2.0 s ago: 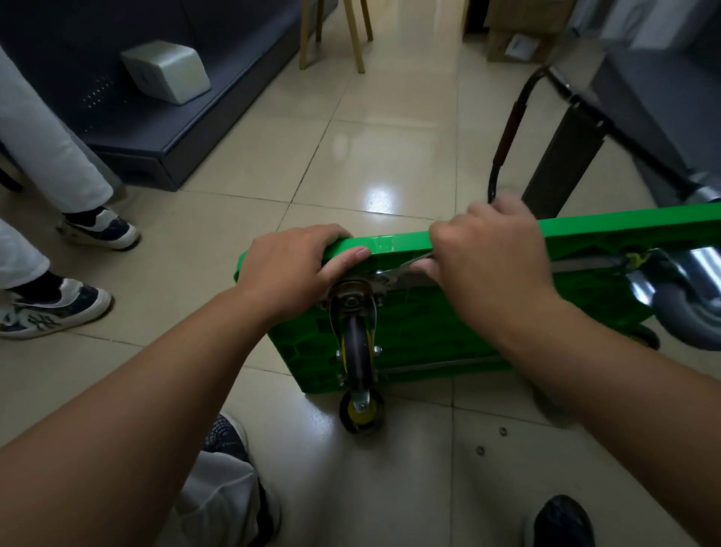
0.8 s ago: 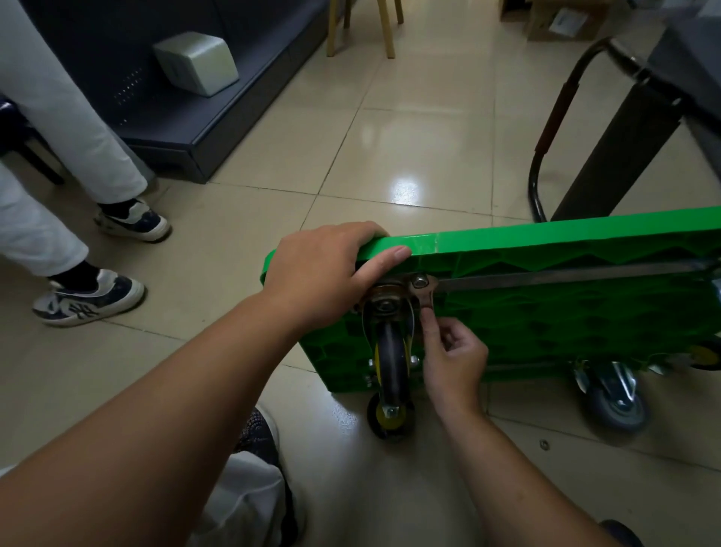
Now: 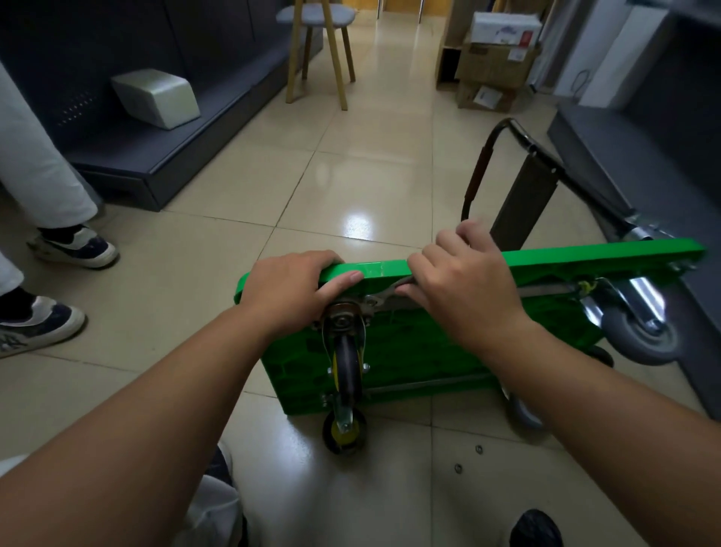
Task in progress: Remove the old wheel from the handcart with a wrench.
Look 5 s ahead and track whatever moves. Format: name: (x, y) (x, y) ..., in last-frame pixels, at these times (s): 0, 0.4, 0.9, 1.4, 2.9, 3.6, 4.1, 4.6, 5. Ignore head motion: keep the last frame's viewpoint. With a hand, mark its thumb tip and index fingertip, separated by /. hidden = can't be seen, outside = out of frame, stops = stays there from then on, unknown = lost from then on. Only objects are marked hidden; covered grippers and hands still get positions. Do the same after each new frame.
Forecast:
silver open-end wrench: (409, 281) (415, 316) (380, 326) (411, 317) (382, 326) (417, 274) (416, 302) (402, 338) (381, 325)
right hand: (405, 280)/(435, 270) (414, 322)/(421, 339) (378, 329)/(379, 342) (401, 313)/(422, 325) (380, 332)/(384, 344) (404, 282)/(435, 267) (401, 308)/(438, 304) (400, 347)/(408, 361) (380, 331)/(383, 345)

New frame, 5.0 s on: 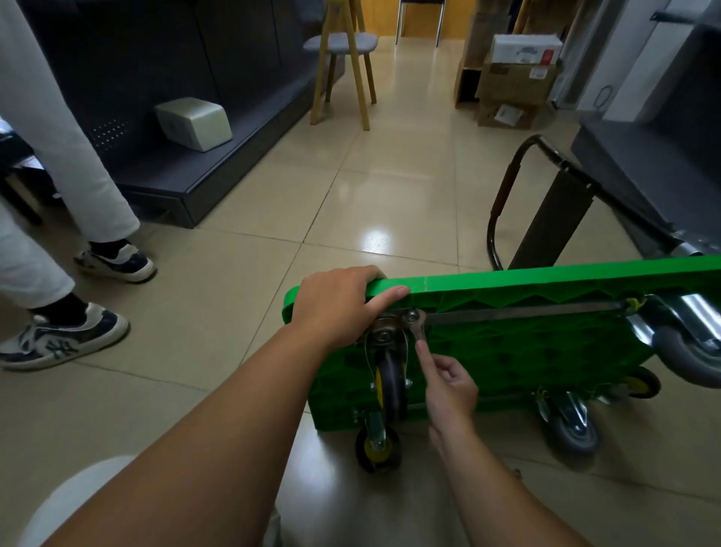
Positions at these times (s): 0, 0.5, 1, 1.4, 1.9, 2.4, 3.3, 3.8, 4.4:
silver open-end wrench: (421, 341) (461, 321) (463, 310) (432, 341) (427, 335) (452, 292) (418, 336) (462, 313) (480, 304)
right hand: (421, 347)/(423, 361) (447, 323)/(474, 326) (451, 315)/(485, 304) (430, 349)/(439, 361) (425, 337)/(435, 349) (445, 298)/(470, 274) (417, 340)/(419, 351) (447, 313)/(478, 307) (481, 310)/(493, 319)

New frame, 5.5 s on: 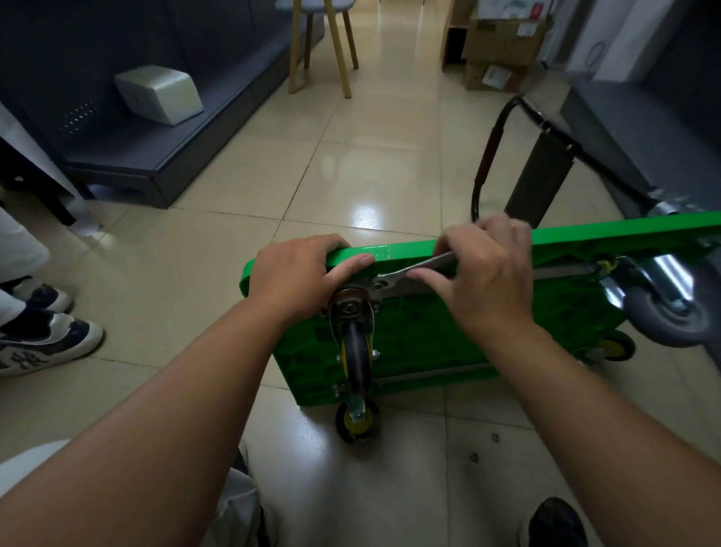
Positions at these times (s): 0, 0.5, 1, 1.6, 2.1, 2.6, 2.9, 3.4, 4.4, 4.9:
silver open-end wrench: (427, 265) (452, 257) (388, 310) (421, 261) (429, 275) (393, 308) (386, 311) (426, 287) (396, 315) (392, 312)
right hand: (409, 272)/(446, 255) (450, 259)/(471, 268) (388, 314)/(390, 324) (403, 273)/(436, 251) (429, 281)/(441, 288) (391, 310)/(400, 320) (386, 315)/(390, 328) (410, 290)/(440, 290) (395, 319)/(407, 331) (393, 315)/(394, 344)

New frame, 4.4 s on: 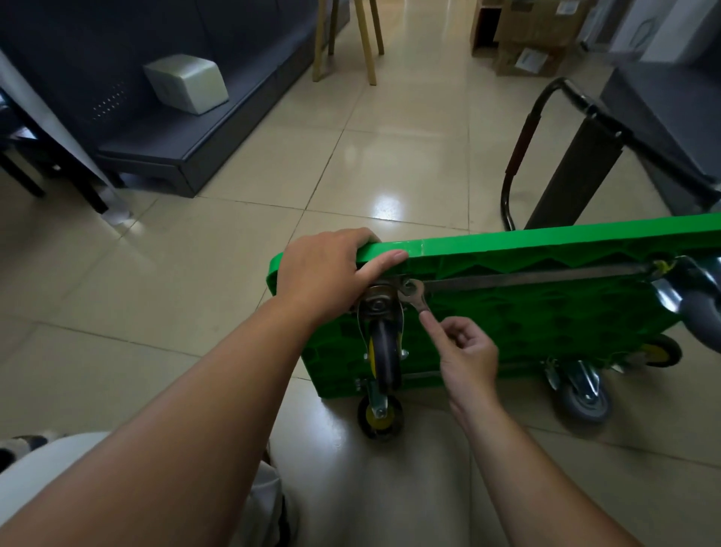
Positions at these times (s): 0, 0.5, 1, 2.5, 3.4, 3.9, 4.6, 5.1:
silver open-end wrench: (426, 312) (422, 310) (473, 292) (456, 274) (433, 309) (460, 273) (433, 317) (437, 300)
right hand: (425, 317)/(437, 329) (423, 313)/(422, 343) (457, 291)/(500, 314) (430, 271)/(489, 278) (437, 312)/(437, 326) (446, 274)/(484, 267) (436, 320)/(447, 334) (434, 298)/(447, 308)

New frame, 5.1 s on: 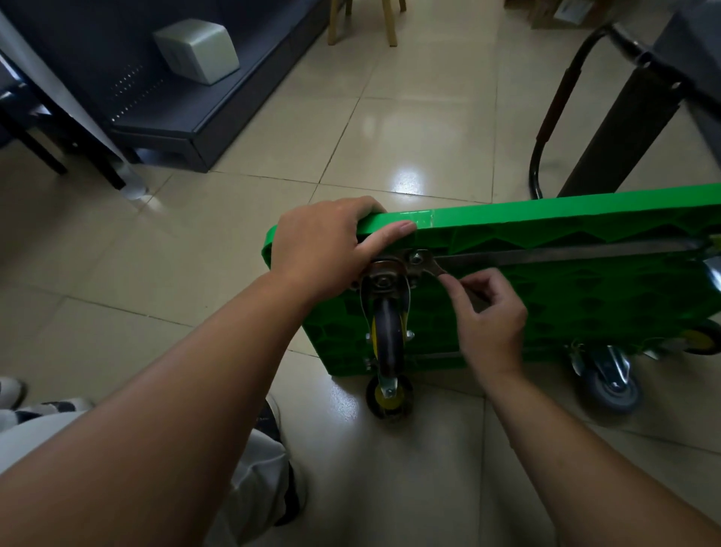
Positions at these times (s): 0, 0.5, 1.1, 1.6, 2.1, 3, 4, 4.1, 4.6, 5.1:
silver open-end wrench: (448, 279) (449, 238) (448, 301) (438, 285) (455, 231) (439, 283) (444, 276) stops
left hand: (410, 219)/(381, 214) (412, 220)/(382, 215) (411, 219)/(382, 212) (411, 220)/(381, 213) (412, 222)/(381, 217) (409, 219)/(379, 214) (409, 220)/(385, 204) (410, 228)/(387, 205) (414, 262)/(396, 257) (427, 255)/(408, 250)
right hand: (445, 276)/(460, 288) (451, 241)/(480, 218) (453, 307)/(458, 322) (441, 288)/(449, 301) (450, 235)/(482, 209) (444, 290)/(451, 304) (446, 277)/(463, 293) stops

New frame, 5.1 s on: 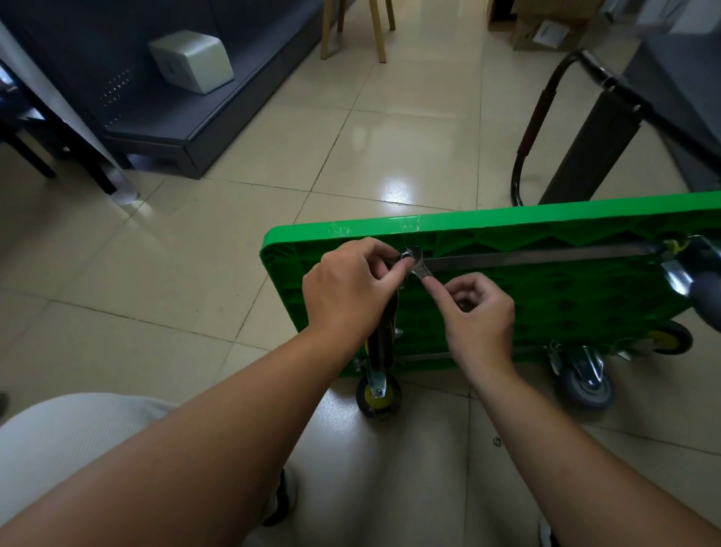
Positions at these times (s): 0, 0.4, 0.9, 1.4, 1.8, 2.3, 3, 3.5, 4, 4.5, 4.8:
silver open-end wrench: (427, 277) (426, 280) (455, 403) (448, 437) (443, 446) (448, 448) (448, 448) (448, 448) (448, 448) (446, 444) (442, 443)
small steel hex nut: (407, 256) (406, 257) (406, 258) (407, 258) (406, 262) (429, 273) (449, 336) (475, 417) (476, 432) (473, 424) (473, 424)
left hand: (413, 255)/(396, 251) (409, 256)/(396, 251) (407, 257)/(396, 253) (407, 258)/(394, 258) (408, 264)/(395, 262) (429, 281)/(416, 274) (397, 235)/(391, 192) (412, 255)/(397, 214) stops
right hand: (430, 278)/(445, 293) (429, 281)/(444, 294) (447, 400)/(458, 409) (448, 439)/(450, 440) (449, 468)/(442, 470) (444, 284)/(409, 302) (436, 345)/(443, 331) (468, 421)/(471, 417) (472, 438)/(475, 435) (436, 456)/(448, 444) (444, 454)/(445, 456)

